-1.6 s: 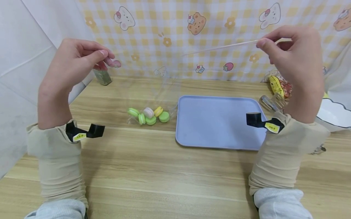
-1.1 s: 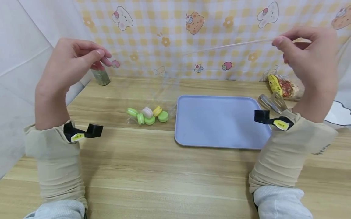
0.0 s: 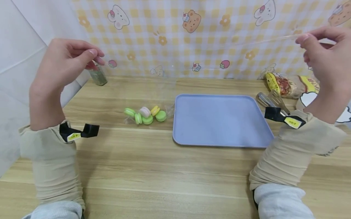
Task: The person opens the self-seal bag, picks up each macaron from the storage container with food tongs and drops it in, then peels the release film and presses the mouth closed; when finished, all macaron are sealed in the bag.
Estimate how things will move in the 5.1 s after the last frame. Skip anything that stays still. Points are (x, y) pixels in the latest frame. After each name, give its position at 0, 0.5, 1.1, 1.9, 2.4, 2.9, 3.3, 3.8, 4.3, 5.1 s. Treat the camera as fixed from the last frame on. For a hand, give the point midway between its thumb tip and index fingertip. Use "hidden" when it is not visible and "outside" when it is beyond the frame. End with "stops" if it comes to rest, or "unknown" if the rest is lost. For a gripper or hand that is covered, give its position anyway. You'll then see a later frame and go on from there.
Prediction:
left hand: (96, 53) (98, 55) (104, 58) (103, 58) (103, 58) (103, 58) (101, 55) (104, 56) (88, 49) (101, 54)
right hand: (302, 35) (326, 53) unknown

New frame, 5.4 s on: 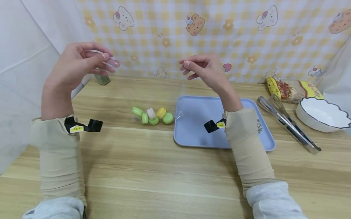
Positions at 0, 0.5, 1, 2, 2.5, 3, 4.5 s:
left hand: (107, 56) (107, 51) (103, 47) (105, 56) stops
right hand: (179, 62) (181, 58) (183, 57) (191, 64) (193, 63) (194, 63) (197, 62)

